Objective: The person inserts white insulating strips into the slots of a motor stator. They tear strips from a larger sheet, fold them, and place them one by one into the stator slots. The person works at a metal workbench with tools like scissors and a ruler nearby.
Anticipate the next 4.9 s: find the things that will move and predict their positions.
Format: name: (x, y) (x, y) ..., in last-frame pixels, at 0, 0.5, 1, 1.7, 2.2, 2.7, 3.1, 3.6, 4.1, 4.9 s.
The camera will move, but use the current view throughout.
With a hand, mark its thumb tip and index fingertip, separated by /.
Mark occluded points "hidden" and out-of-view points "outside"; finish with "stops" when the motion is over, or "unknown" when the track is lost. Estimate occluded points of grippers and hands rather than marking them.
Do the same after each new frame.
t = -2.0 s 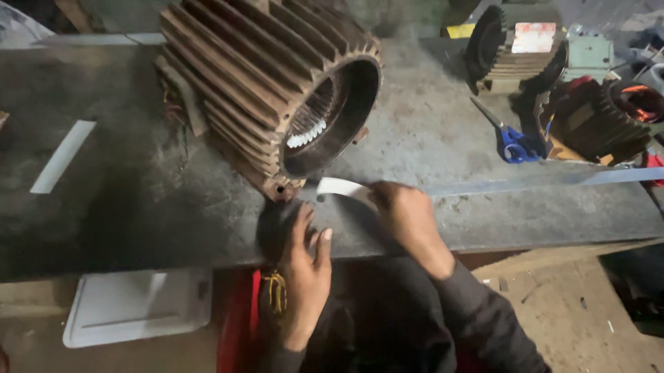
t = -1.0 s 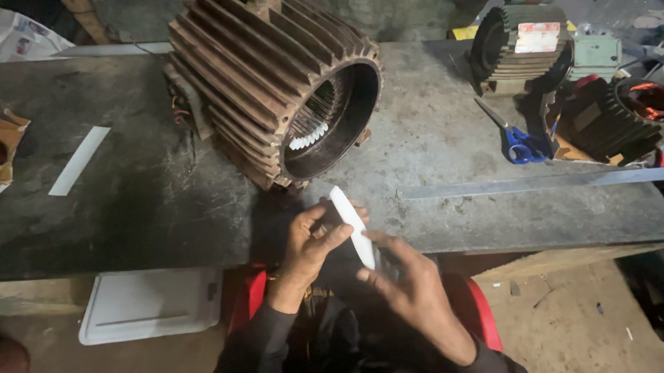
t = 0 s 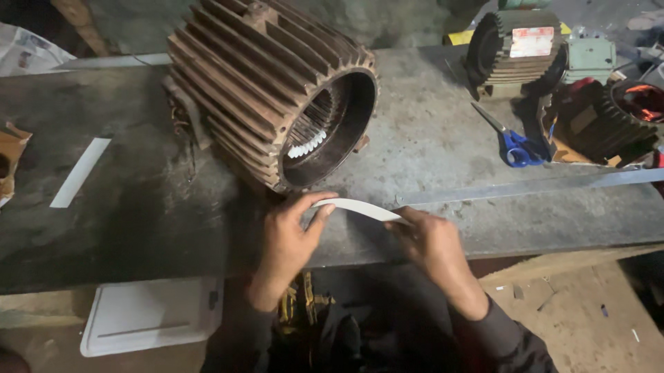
stack of white insulating strips: (359, 207) (359, 220) (361, 213) (359, 212) (364, 230) (372, 215) (371, 212) (372, 207) (357, 205) (328, 209)
left hand: (329, 210)/(330, 193) (318, 233)/(294, 209) (330, 237)/(307, 215) (311, 221)/(304, 206) (314, 232)/(315, 225) (361, 236)/(343, 202) (366, 238)/(346, 210) (358, 245)/(346, 210) (360, 238)/(349, 217) (343, 242)/(331, 221)
right hand: (393, 234)/(397, 224) (389, 252)/(420, 218) (381, 262)/(415, 226) (403, 247)/(411, 222) (410, 229)/(409, 221) (394, 203)/(388, 196) (395, 192)/(385, 186) (398, 180)/(389, 175) (353, 238)/(345, 199) (332, 240)/(326, 197)

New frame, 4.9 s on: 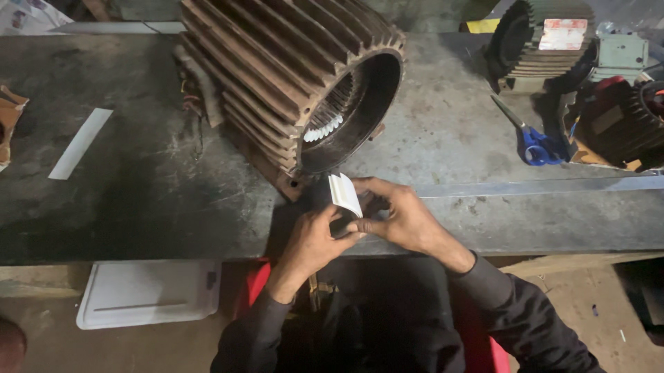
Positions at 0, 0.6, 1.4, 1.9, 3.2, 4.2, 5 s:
stack of white insulating strips: (348, 199) (351, 198) (362, 201) (352, 219) (362, 231) (350, 233) (248, 241)
left hand: (360, 233)/(349, 211) (363, 232)/(351, 206) (364, 235)/(352, 206) (362, 257)/(363, 222) (359, 265)/(376, 249) (339, 242)/(357, 236) (215, 262)/(232, 250)
right hand: (352, 232)/(348, 186) (354, 231)/(350, 183) (358, 223)/(355, 174) (354, 228)/(338, 175) (373, 213)/(368, 187) (362, 228)/(358, 220) (258, 239)/(258, 228)

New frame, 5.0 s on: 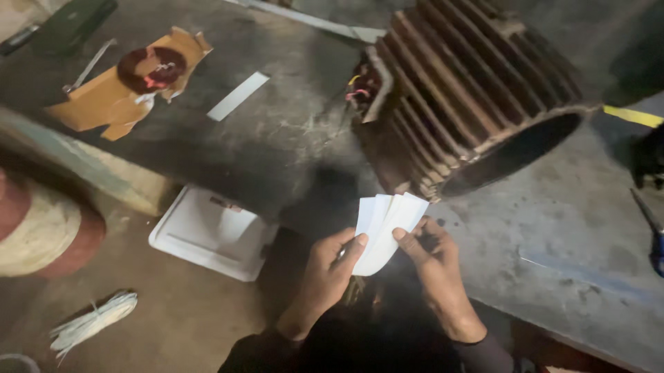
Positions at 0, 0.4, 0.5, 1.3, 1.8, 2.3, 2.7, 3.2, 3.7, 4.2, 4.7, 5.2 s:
stack of white insulating strips: (392, 233) (402, 248) (416, 254) (439, 332) (457, 336) (490, 311) (491, 301) (501, 292) (591, 243) (591, 251) stops
white insulating strip: (364, 230) (311, 169) (285, 161) (275, 141) stops
white insulating strip: hidden hidden hidden hidden hidden hidden hidden (467, 288) (474, 277) (513, 282) (496, 311) (493, 307)
left hand: (365, 239)/(376, 235) (303, 167)/(290, 148) (267, 139)/(240, 112) (427, 333)/(447, 295) (468, 332)/(460, 325) (484, 321)/(472, 309) (487, 300)/(483, 291) (462, 272)/(460, 265) (472, 263)/(468, 256) (510, 272)/(508, 260) (506, 275)/(506, 270) (506, 280)/(508, 271)
right hand: (398, 236)/(399, 225) (416, 241)/(420, 226) (431, 256)/(435, 238) (445, 328)/(450, 317) (465, 328)/(476, 311) (483, 327)/(489, 308) (493, 302)/(498, 281) (511, 283)/(514, 270) (606, 229)/(629, 209) (518, 274)/(515, 263) (513, 286)/(515, 279) (507, 292)/(509, 282)

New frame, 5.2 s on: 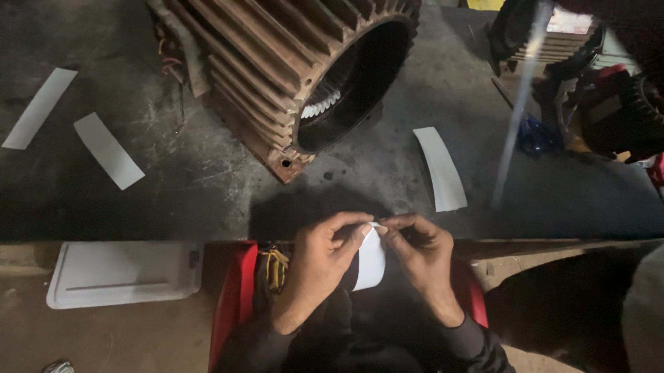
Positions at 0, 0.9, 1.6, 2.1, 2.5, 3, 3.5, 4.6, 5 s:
white insulating strip: (370, 257) (371, 258) (372, 264) (374, 253) (375, 252) (374, 251) (374, 252) (417, 249) (388, 246)
left hand: (367, 229)/(371, 218) (370, 233)/(367, 221) (373, 233)/(371, 221) (370, 231)/(367, 220) (375, 233)/(373, 222) (374, 235)/(376, 228) (368, 235)/(372, 229) (364, 245)/(367, 219) (386, 249)/(383, 245)
right hand: (386, 232)/(385, 223) (383, 236)/(385, 225) (384, 235)/(385, 228) (381, 241)/(382, 226) (384, 237)/(385, 231) (388, 239)/(390, 233) (388, 238)/(387, 233) (418, 253)/(421, 222) (391, 256)/(395, 242)

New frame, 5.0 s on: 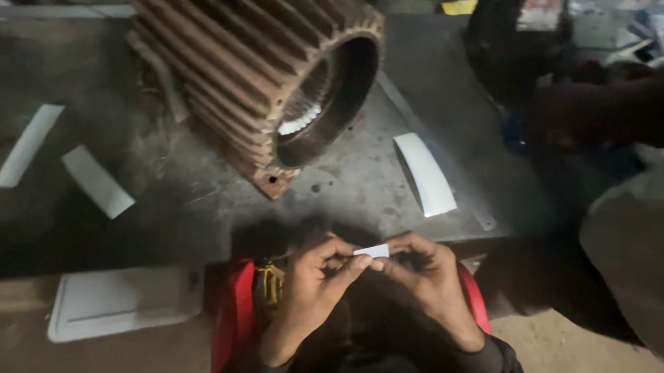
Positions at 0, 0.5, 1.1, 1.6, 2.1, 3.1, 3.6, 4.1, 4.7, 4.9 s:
white insulating strip: (370, 255) (329, 287) (174, 345) (256, 281) (119, 271) (223, 241) (97, 255) (272, 275) (286, 277) (287, 274)
left hand: (367, 259)/(365, 254) (323, 272)/(320, 263) (101, 276)/(130, 251) (152, 313)/(157, 278) (118, 290)/(112, 277) (202, 244)/(205, 233) (114, 263)/(140, 246) (252, 251)/(255, 234) (276, 251)/(278, 237) (284, 242)/(284, 229)
right hand: (375, 265)/(379, 250) (352, 268)/(350, 254) (204, 318)/(194, 301) (304, 241)/(307, 233) unknown

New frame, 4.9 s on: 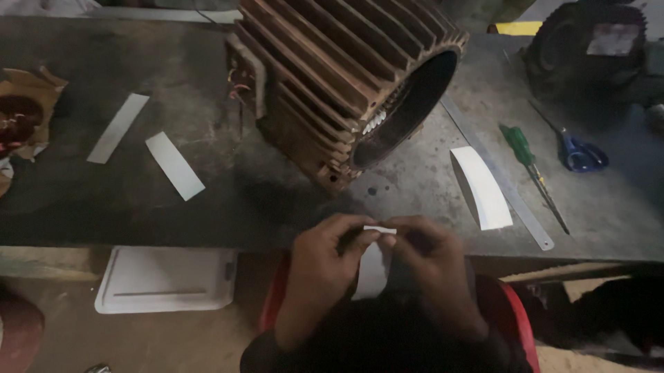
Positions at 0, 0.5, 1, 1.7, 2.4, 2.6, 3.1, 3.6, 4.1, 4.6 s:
white insulating strip: (372, 264) (390, 247) (391, 247) (389, 245) (390, 246) (393, 250) (392, 246) (387, 244) stops
left hand: (378, 234)/(375, 221) (384, 232)/(387, 218) (383, 232)/(386, 220) (385, 230)/(384, 221) (386, 232)/(384, 222) (391, 231)/(389, 221) (393, 229)/(390, 222) (388, 226)/(384, 220) (389, 228)/(385, 223) (380, 233)/(383, 227)
right hand: (388, 243)/(385, 230) (402, 236)/(402, 222) (402, 236)/(401, 220) (400, 231)/(399, 221) (399, 234)/(397, 224) stops

